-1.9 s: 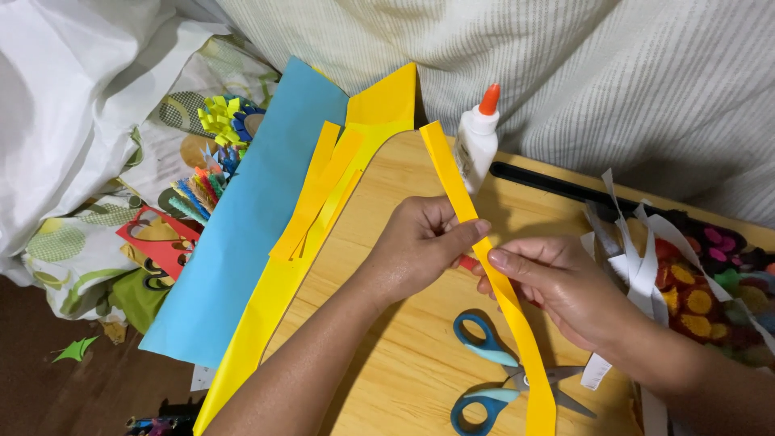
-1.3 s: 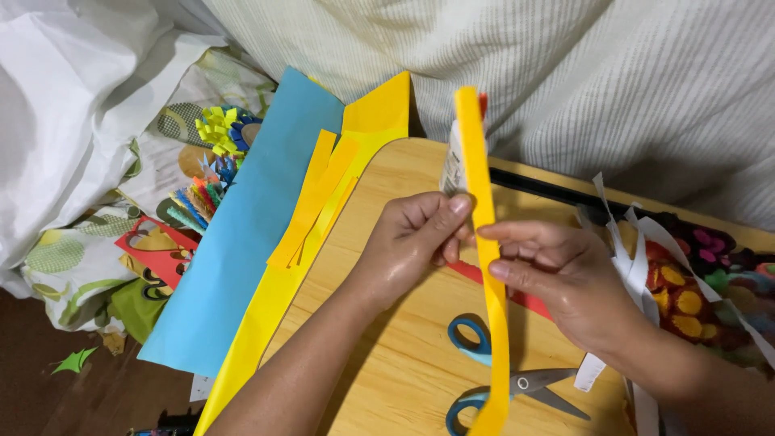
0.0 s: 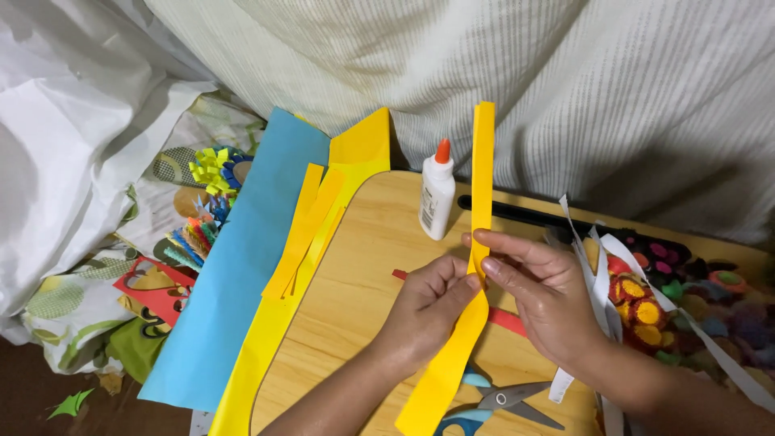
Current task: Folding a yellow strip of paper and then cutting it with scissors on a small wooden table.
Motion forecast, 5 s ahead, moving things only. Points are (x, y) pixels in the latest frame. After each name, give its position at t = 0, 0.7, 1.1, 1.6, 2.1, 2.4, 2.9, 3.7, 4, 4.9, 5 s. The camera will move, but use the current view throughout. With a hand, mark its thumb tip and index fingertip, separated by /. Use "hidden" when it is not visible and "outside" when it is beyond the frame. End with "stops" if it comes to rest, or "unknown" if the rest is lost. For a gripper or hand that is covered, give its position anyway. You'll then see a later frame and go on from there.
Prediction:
long yellow paper strip: (478, 266) (484, 272) (504, 268) (492, 238) (498, 267) (475, 276) (461, 268) (463, 273) (463, 272) (462, 261) (457, 258)
left hand: (477, 277)/(484, 289) (482, 295)/(471, 288) (465, 281)/(465, 272) (464, 270)/(457, 257) (488, 302)/(487, 286) (470, 265)/(460, 264) (458, 258)/(448, 269) (448, 256)/(450, 268) (448, 255)/(450, 267) (468, 272)/(471, 272) (458, 262)/(463, 268)
right hand: (489, 270)/(481, 234) (492, 272)/(506, 199) (511, 270)/(525, 271) (525, 245)/(516, 231) (495, 261)/(503, 239) (473, 288)/(463, 262) (473, 284)/(477, 288) (478, 280)/(492, 294) (471, 281)/(485, 286) (473, 282)/(489, 291) (469, 282)/(477, 285)

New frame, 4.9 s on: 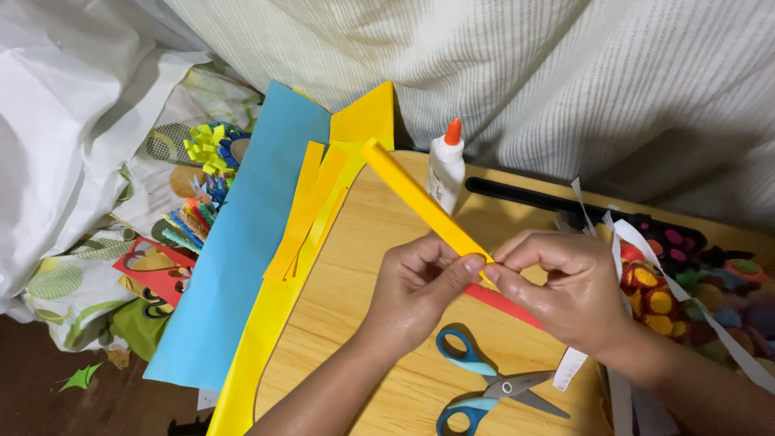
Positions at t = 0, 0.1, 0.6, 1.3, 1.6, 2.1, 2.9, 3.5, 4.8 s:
long yellow paper strip: (473, 252) (468, 248) (463, 248) (452, 244) (456, 244) (456, 240) (492, 193) (491, 173) (494, 201)
left hand: (480, 264)/(483, 264) (469, 253)/(474, 259) (455, 241)/(457, 256) (457, 247)/(451, 265) (459, 249)/(459, 264) (463, 247)/(456, 264) (473, 258)/(486, 250) (477, 260)/(483, 252) (486, 268)/(493, 264)
right hand: (485, 274)/(501, 284) (480, 274)/(489, 277) (476, 274)/(481, 273) (478, 273)/(489, 285) (481, 272)/(497, 290) (480, 278)/(505, 264) (485, 261)/(493, 220) (478, 271)/(485, 223) (484, 266)/(484, 247)

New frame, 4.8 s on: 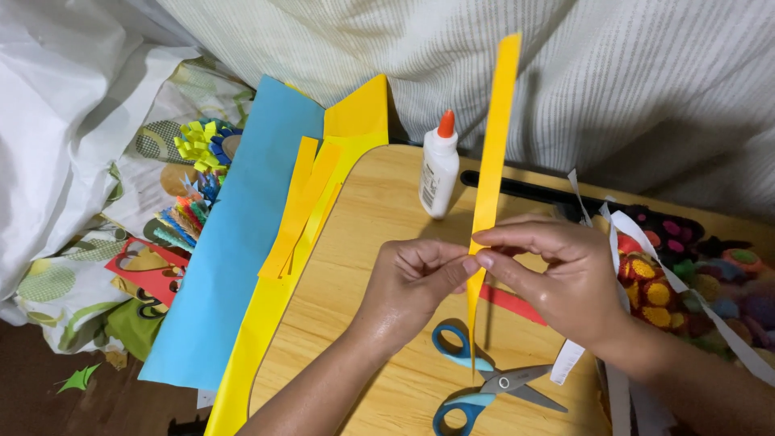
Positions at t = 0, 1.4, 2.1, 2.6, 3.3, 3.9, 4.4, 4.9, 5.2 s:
long yellow paper strip: (488, 194) (507, 178) (521, 154) (523, 152) (520, 155) (524, 152) stops
left hand: (480, 263)/(487, 258) (479, 266)/(485, 266) (477, 265)/(482, 263) (479, 269)/(482, 271) (476, 266)/(483, 269) (479, 264)/(483, 271) (471, 266)/(478, 269) (478, 265)/(476, 281) (476, 264)/(480, 274)
right hand: (478, 260)/(478, 241) (479, 257)/(486, 233) (485, 250)/(494, 210) (480, 255)/(485, 235) (481, 253)/(491, 218) (476, 259)/(476, 234) (481, 253)/(488, 220) (482, 251)/(489, 220) (477, 262)/(486, 214)

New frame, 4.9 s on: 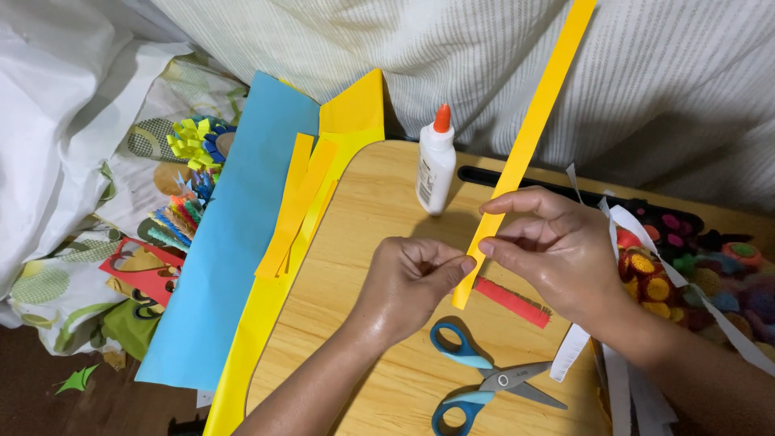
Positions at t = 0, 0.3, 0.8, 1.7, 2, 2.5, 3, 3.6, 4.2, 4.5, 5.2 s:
long yellow paper strip: (527, 143) (523, 142) (523, 139) (468, 253) (484, 279) (489, 304) (571, 235) (625, 245) (641, 243) (650, 240) (672, 238)
blue-handled scissors: (490, 379) (490, 379) (490, 379) (490, 379) (490, 379) (490, 379) (490, 379) (490, 379) (489, 379) (481, 380) (477, 225)
left hand: (474, 261)/(473, 278) (473, 259)/(477, 270) (476, 279)/(476, 273) (462, 254)/(461, 254) (461, 247)/(458, 253) (376, 192)/(377, 204) (394, 209)/(388, 200) (463, 266)/(461, 261) (464, 413)/(458, 381) (442, 383)/(443, 375) (485, 266)/(479, 225)
right hand: (478, 247)/(486, 215) (473, 258)/(482, 209) (479, 249)/(486, 203) (466, 304)/(480, 172) (476, 271)/(464, 230) (475, 301)/(459, 260) (551, 202)/(517, 168) (485, 232)/(484, 211) (495, 225)/(489, 208) (501, 219)/(496, 206) (529, 197)/(529, 175)

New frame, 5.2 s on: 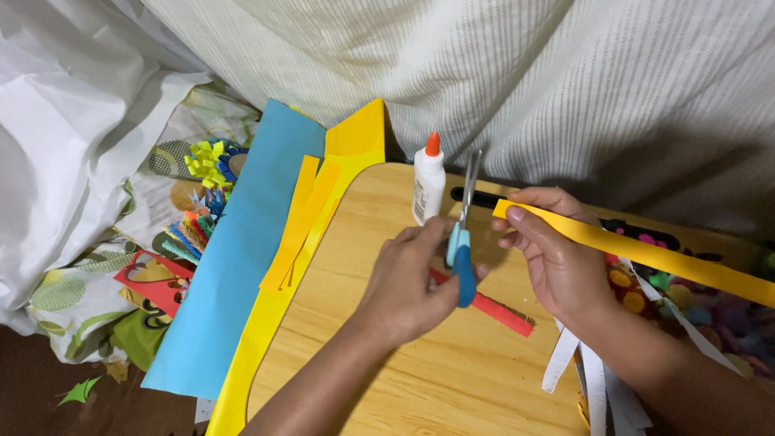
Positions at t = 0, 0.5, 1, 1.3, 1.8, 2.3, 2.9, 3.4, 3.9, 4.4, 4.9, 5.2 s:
long yellow paper strip: (636, 251) (627, 257) (621, 260) (615, 258) (617, 262) stops
blue-handled scissors: (461, 236) (470, 268) (466, 269) (467, 271) (469, 274) stops
left hand: (470, 274)/(465, 237) (467, 309)/(477, 258) (463, 314)/(474, 273) (462, 318)/(473, 281) (463, 320)/(468, 300) (467, 323)/(469, 303) (466, 324)/(468, 307) (463, 326)/(462, 312) (474, 326)/(470, 313) stops
right hand: (511, 213)/(511, 194) (508, 229)/(511, 211) (498, 239)/(506, 221) (497, 240)/(503, 221) (495, 241)/(501, 223) stops

